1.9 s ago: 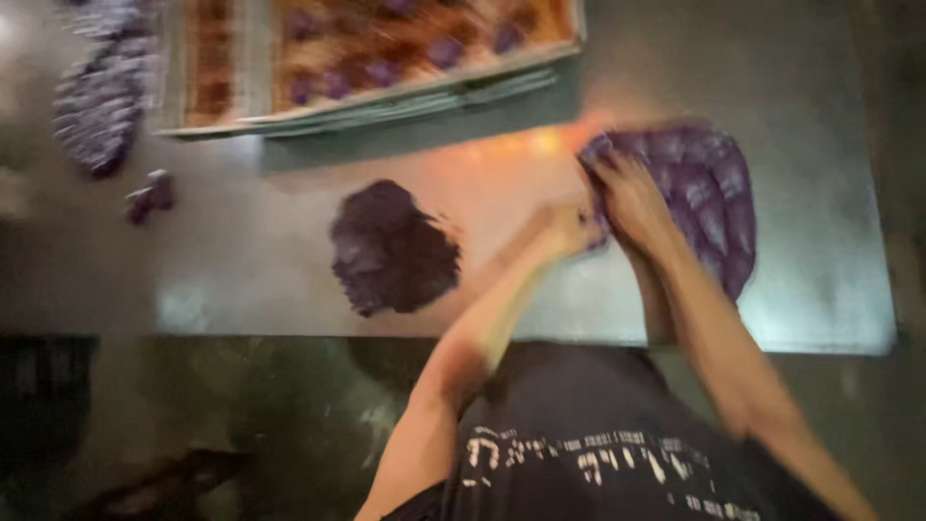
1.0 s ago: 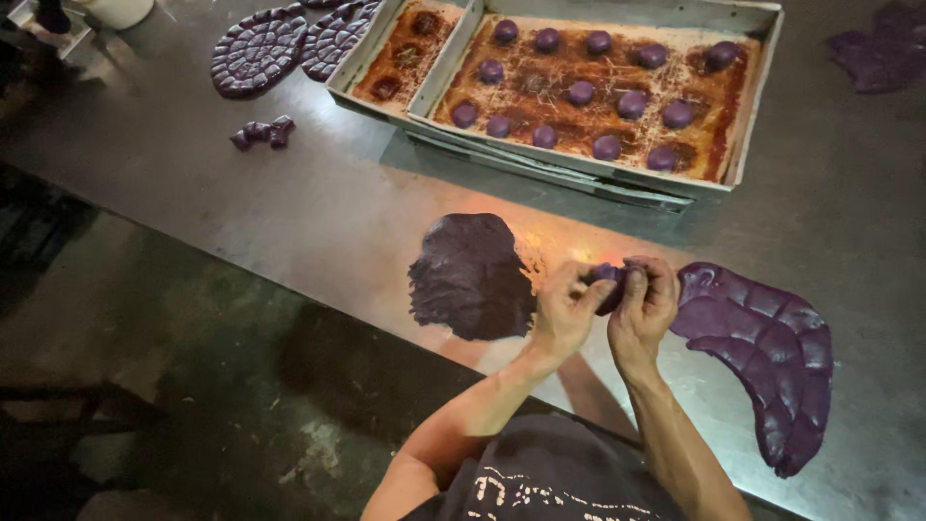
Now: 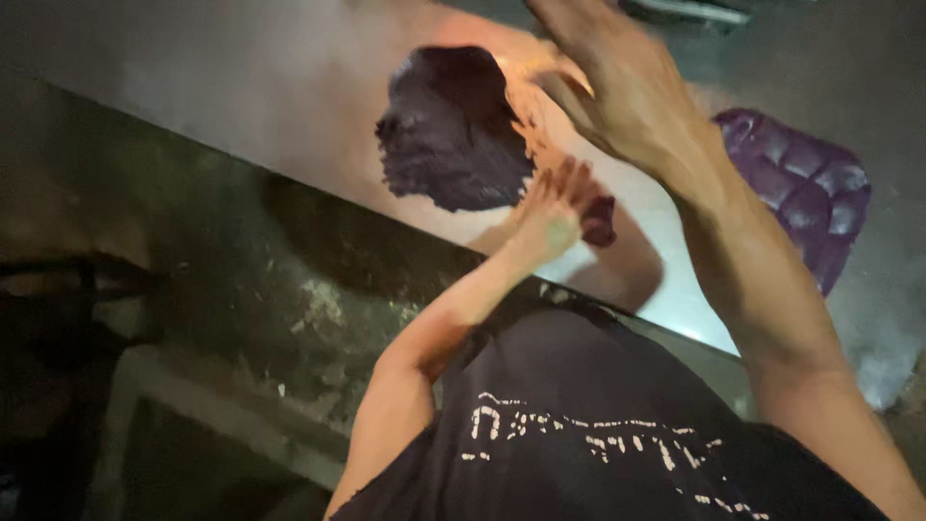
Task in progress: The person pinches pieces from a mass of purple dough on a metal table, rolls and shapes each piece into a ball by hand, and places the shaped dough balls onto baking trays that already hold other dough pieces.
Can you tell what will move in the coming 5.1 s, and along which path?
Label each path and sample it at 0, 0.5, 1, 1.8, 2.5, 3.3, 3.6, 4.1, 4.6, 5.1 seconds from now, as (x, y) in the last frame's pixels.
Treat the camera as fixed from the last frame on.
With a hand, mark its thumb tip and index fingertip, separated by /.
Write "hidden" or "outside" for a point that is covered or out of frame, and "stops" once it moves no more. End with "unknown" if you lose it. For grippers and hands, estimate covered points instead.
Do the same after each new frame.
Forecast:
purple dough piece: (598, 221) outside (501, 28) (616, 113) (625, 156) (652, 175) (629, 219) (592, 195) hidden hidden
left hand: (590, 216)/(589, 187) outside outside (585, 111)/(607, 118) (620, 162)/(633, 133) (645, 181)/(654, 165) (620, 214)/(632, 187) (579, 216)/(591, 179) (550, 209)/(562, 177) (536, 202)/(545, 181)
right hand: (550, 84)/(552, 18) (498, 67)/(495, 46) (521, 78)/(520, 76) (598, 178)/(628, 113) (647, 192)/(701, 131) (652, 217)/(677, 175) (622, 236)/(638, 208) (605, 220)/(615, 199) (613, 228)/(616, 222) (621, 221)/(628, 218)

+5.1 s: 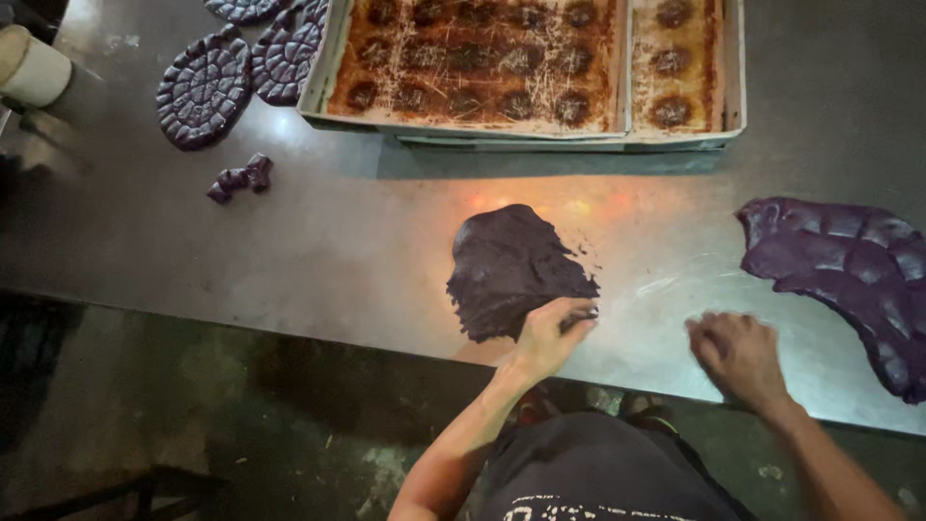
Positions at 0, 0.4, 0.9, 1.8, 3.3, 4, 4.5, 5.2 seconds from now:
purple dough piece: hidden hidden (689, 337) (628, 190) (537, 119) stops
purple dough piece: hidden hidden hidden hidden (846, 372) outside (887, 295) (649, 339)
left hand: (599, 324)/(600, 304) (607, 323)/(605, 304) (584, 342)/(583, 321) (620, 199)/(620, 187) (855, 341)/(874, 344) (871, 336)/outside (860, 307)/(852, 293) (661, 396)/(651, 358)
right hand: (677, 322)/(683, 317) (670, 327)/(673, 313) (641, 310)/(645, 302) (773, 297)/(770, 279) (852, 381)/(879, 384) outside outside (720, 301)/(722, 260)

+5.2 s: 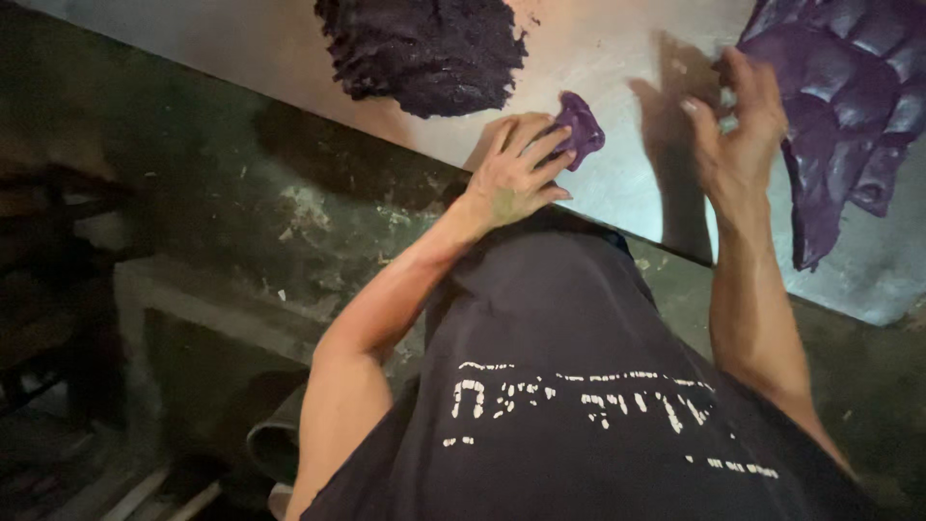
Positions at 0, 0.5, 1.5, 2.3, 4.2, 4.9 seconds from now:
purple dough piece: (579, 130) (585, 142) (584, 20) (624, 83) hidden (630, 10)
left hand: (565, 194)/(571, 153) (580, 143)/(577, 122) (576, 40)/outside (609, 83)/(641, 24) (503, 126)/(511, 95) (606, 4)/outside

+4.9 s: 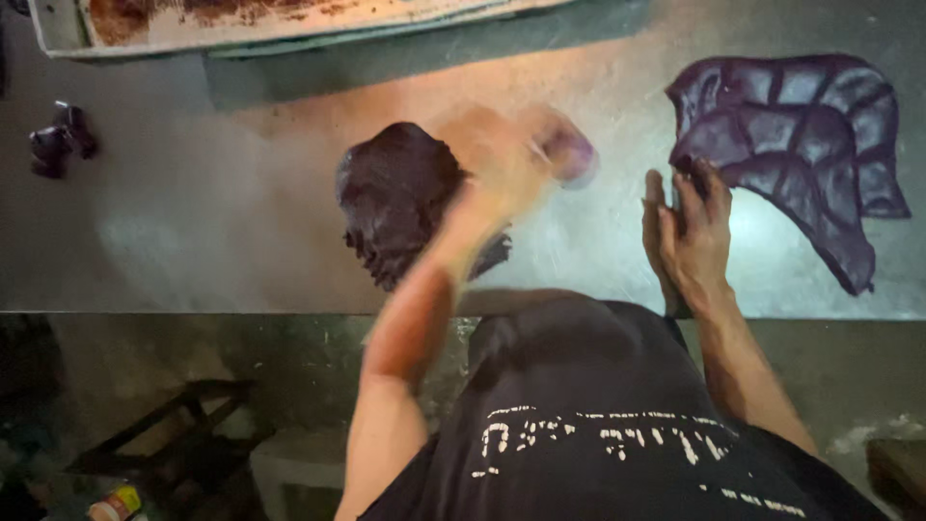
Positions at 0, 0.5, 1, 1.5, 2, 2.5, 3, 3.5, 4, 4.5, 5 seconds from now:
purple dough piece: (573, 156) (326, 14) outside stops
purple dough piece: hidden hidden hidden (792, 203) (874, 371) (717, 215) (613, 204) (572, 227) (562, 230) (515, 129) (504, 124)
left hand: (555, 149)/(550, 130) outside (633, 182)/(672, 164) (742, 224)/(776, 204) (780, 300)/(818, 252) (703, 219)/(690, 190) (604, 196)/(583, 188) (605, 278)/(602, 246) (553, 232)/(545, 213) (485, 155)/(507, 119) (511, 138)/(503, 108)
right hand: (667, 210)/(682, 179) (656, 216)/(668, 190) (767, 251)/(784, 233) (777, 235)/(771, 212) (854, 372)/(860, 358) (787, 200)/(771, 169) (654, 185)/(636, 173) (489, 160)/(457, 150) (501, 142)/(493, 136) (539, 195)/(523, 124) (561, 174)/(546, 134)

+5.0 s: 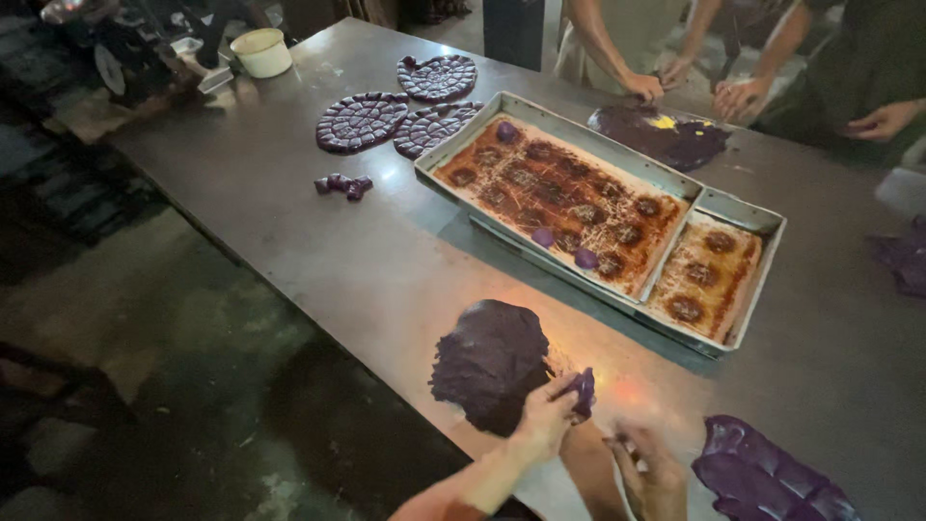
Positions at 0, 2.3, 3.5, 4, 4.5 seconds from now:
purple dough piece: (582, 391) hidden hidden hidden (514, 275)
right hand: (606, 444)/(614, 408) (613, 496)/(616, 498) (529, 460)/(546, 438) (565, 446)/(592, 436) outside

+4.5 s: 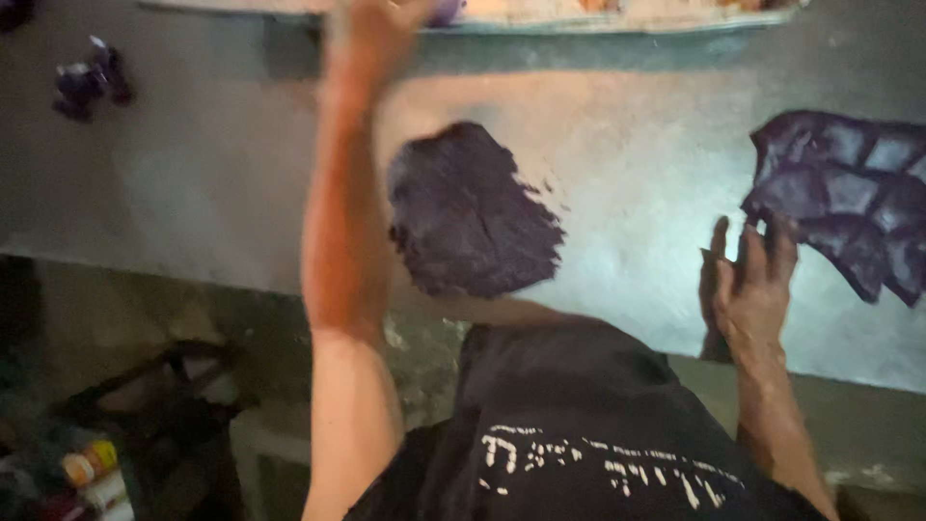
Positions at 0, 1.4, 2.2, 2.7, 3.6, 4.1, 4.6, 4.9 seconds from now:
purple dough piece: (443, 10) outside outside outside outside hidden hidden hidden
purple dough piece: hidden hidden (824, 345) (713, 228) (575, 226) (597, 246) (590, 270) (487, 246)
left hand: (448, 30)/(433, 18) (705, 257)/(716, 233) (778, 265)/(797, 221) (700, 236)/(706, 216) (596, 251)/(578, 231) (598, 267)/(578, 236) (577, 282)/(569, 259) (483, 257)/(474, 234)
right hand: (727, 262)/(755, 230) (823, 285)/(835, 254) (822, 361)/(828, 345) (813, 194)/(780, 177) outside unknown

